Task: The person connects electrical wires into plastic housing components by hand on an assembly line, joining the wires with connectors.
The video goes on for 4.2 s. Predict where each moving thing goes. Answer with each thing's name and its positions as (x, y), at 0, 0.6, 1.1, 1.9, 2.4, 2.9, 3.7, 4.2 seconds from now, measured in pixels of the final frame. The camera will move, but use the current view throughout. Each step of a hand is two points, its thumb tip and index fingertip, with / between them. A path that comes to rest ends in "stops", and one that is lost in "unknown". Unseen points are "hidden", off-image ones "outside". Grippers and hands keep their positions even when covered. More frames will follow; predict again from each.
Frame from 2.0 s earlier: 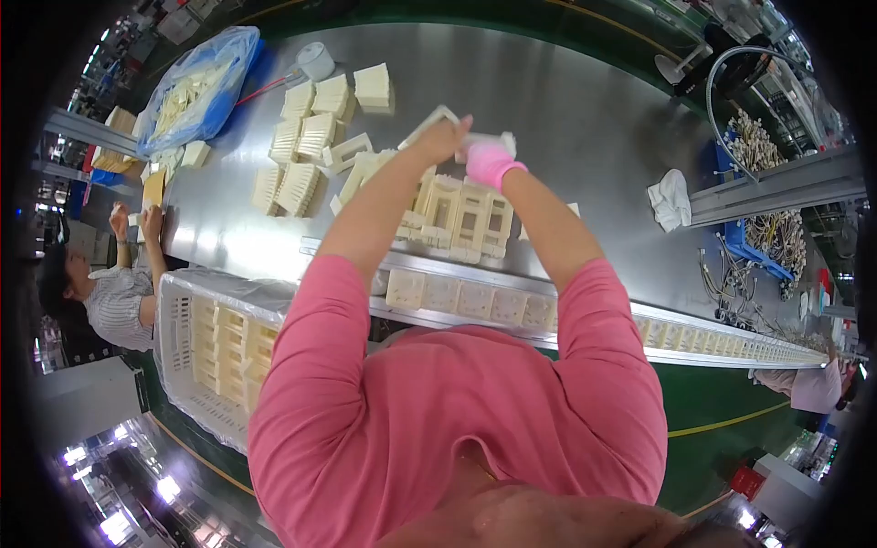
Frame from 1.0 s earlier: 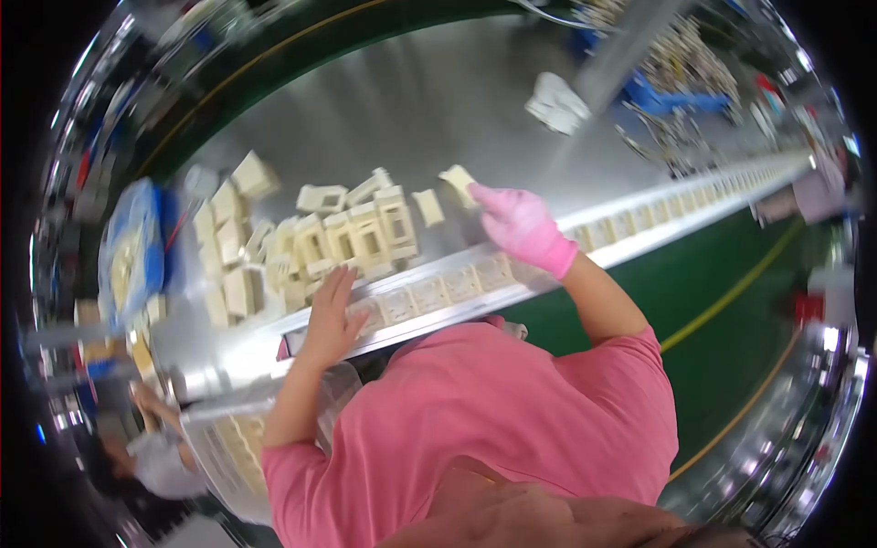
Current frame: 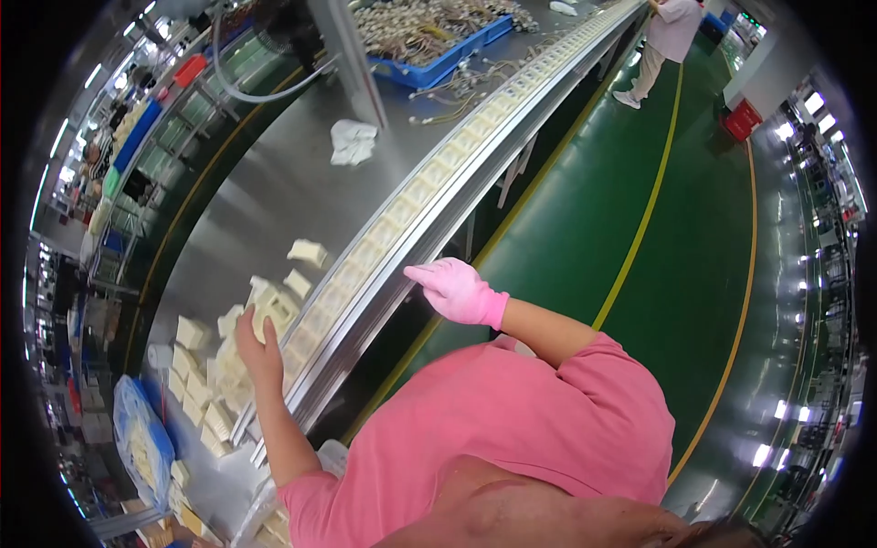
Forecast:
wire with gray socket and white connector: hidden hidden hidden (454, 79) (458, 59) (462, 53) (461, 92) (492, 104)
left hand: (267, 319)/(252, 306) (408, 148)/(399, 142) (448, 145)/(444, 136) (446, 79)/(445, 79) (457, 73)/(438, 57) (477, 92)/(483, 104) (477, 103)/(475, 114) (496, 119)/(489, 116)
right hand: (427, 288)/(409, 270) (559, 211)/(550, 196) (554, 137)/(544, 126) (459, 78)/(446, 73) (449, 40)/(445, 54) (462, 23)/(448, 42) (487, 99)/(482, 94) (504, 117)/(490, 110)

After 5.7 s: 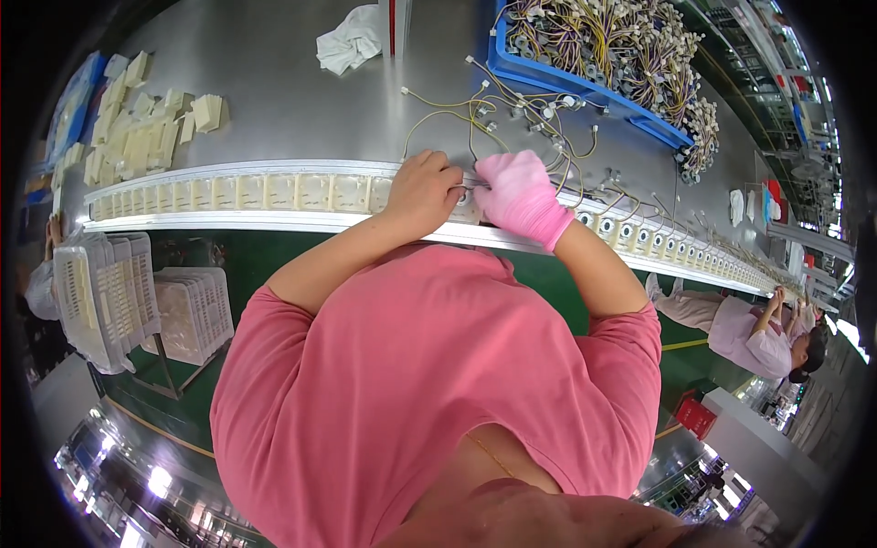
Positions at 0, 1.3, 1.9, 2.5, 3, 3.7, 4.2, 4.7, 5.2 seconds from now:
row of cream plastic housings: (281, 192) (281, 192) (281, 192) (281, 192) (281, 192) (281, 192) (380, 195) (503, 198) (494, 206)
wire with gray socket and white connector: (471, 185) (436, 190) (481, 173) (551, 152) (551, 152) (551, 152) (551, 152) (729, 262) hidden
left hand: (459, 191)/(455, 183) (463, 194)/(466, 183) (221, 100)/(207, 90) unknown
right hand: (484, 188)/(488, 182) (484, 191)/(489, 190) (447, 201)/(436, 162) (423, 210)/(427, 169) (428, 211)/(431, 171) (456, 207)/(459, 179) (575, 214)/(577, 200) (642, 222)/(639, 221) (664, 226)/(661, 220)

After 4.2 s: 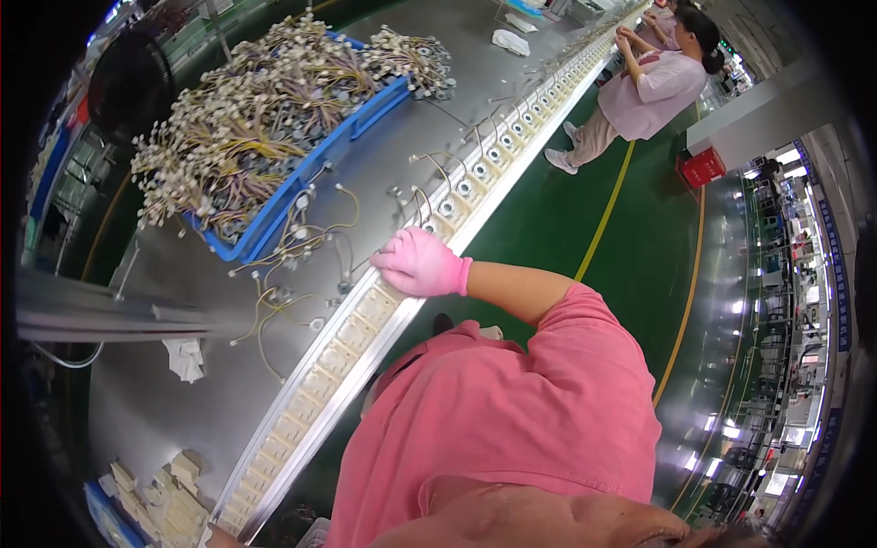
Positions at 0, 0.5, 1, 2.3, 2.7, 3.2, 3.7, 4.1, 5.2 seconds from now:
row of cream plastic housings: (304, 408) (361, 311) (361, 325) (419, 250) stops
wire with gray socket and white connector: (423, 210) (480, 144) hidden hidden hidden (487, 134) stops
wire with gray socket and white connector: hidden hidden hidden (457, 122) (459, 128) (451, 176) (454, 173) (453, 124) (471, 117)
left hand: (201, 492)/(194, 505) (214, 472)/(207, 492) (224, 482)/(226, 502) (426, 139)/(444, 152) (452, 142)/(449, 165) (458, 190)/(453, 189) (452, 195)/(448, 187) (455, 190)/(451, 189) (456, 184)/(452, 184)
right hand: (390, 273)/(380, 262) (444, 191)/(443, 190) (465, 161)/(458, 159) (452, 142)/(430, 135) (468, 149)/(452, 142) (469, 196)/(457, 181) (468, 193)/(454, 184) (462, 172)/(437, 165) (463, 172)/(464, 170)

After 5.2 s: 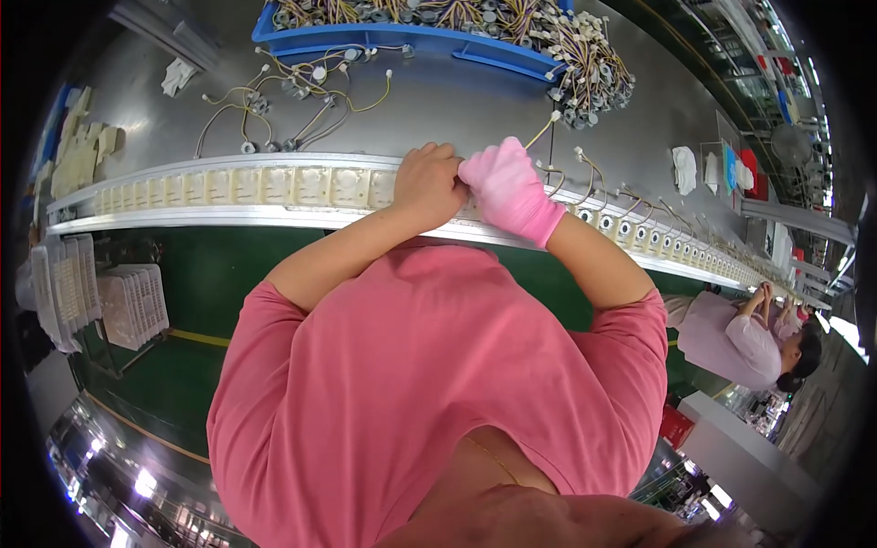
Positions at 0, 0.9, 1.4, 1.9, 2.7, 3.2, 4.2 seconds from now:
wire with gray socket and white connector: (529, 144) (498, 172) (510, 159) stops
wire with gray socket and white connector: hidden hidden (553, 82) (398, 119) (370, 164) (387, 154) (428, 174)
left hand: (460, 183)/(458, 179) (454, 191)/(455, 182) (458, 183)/(463, 170) (429, 124)/(435, 143) (416, 184)/(414, 174) (419, 186)/(418, 179) (426, 180)/(422, 173)
right hand: (476, 181)/(479, 181) (508, 148)/(513, 143) (550, 70)/(549, 75) (434, 152)/(438, 119) (429, 197)/(433, 175) (418, 211)/(402, 179) (440, 181)/(446, 174)

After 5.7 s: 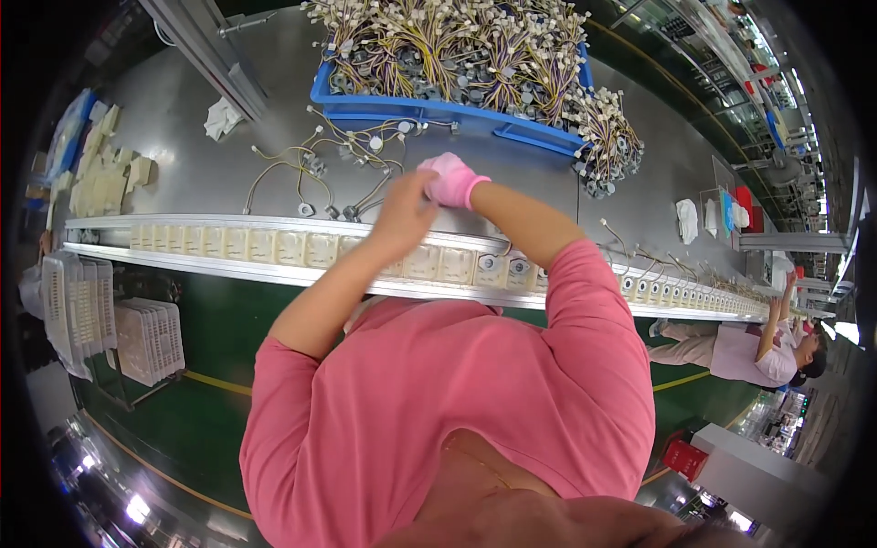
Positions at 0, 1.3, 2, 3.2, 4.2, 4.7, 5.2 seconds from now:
wire with gray socket and white connector: (415, 171) (403, 198) (393, 225) (458, 242) (458, 229) (447, 228) (447, 228)
wire with gray socket and white connector: hidden (428, 168) (428, 168) (428, 168) (428, 168) (436, 151) (429, 165)
left hand: (434, 206)/(438, 176) (457, 226)/(444, 228) (445, 251)/(444, 242) (454, 249)/(451, 240) (454, 251)/(456, 238) (435, 218)/(436, 192) (452, 189)/(452, 174)
right hand: (432, 176)/(430, 168) (458, 242)/(467, 230) (453, 261)/(452, 245) (478, 245)/(480, 239) (468, 225)/(471, 222) (427, 166)/(431, 174) (450, 191)/(453, 178)

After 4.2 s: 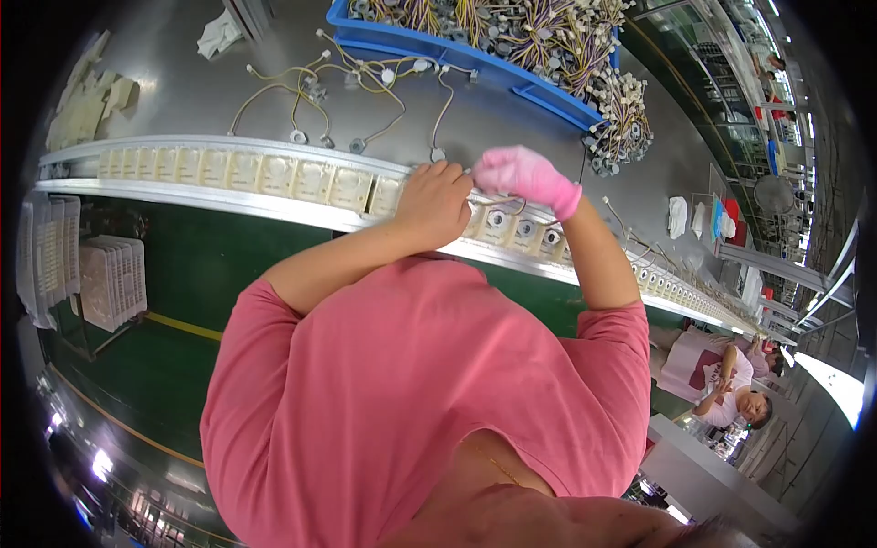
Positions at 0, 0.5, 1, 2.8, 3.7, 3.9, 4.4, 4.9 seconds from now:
wire with gray socket and white connector: (443, 114) (456, 96) (455, 107) (458, 172) (438, 183) (486, 150) (459, 166) (451, 169)
left hand: (460, 202)/(464, 190) (448, 165)/(456, 137) (475, 137)/(472, 122) (416, 193)/(421, 182) (428, 191)/(427, 183) (426, 190)/(428, 181) (428, 194)/(432, 186) (432, 201)/(435, 188)
right hand: (478, 178)/(481, 176) (443, 110)/(444, 119) (474, 139)/(476, 126) (431, 218)/(432, 196) (445, 191)/(451, 187) (441, 198)/(446, 195) (452, 198)/(462, 200) (461, 194)/(462, 191)

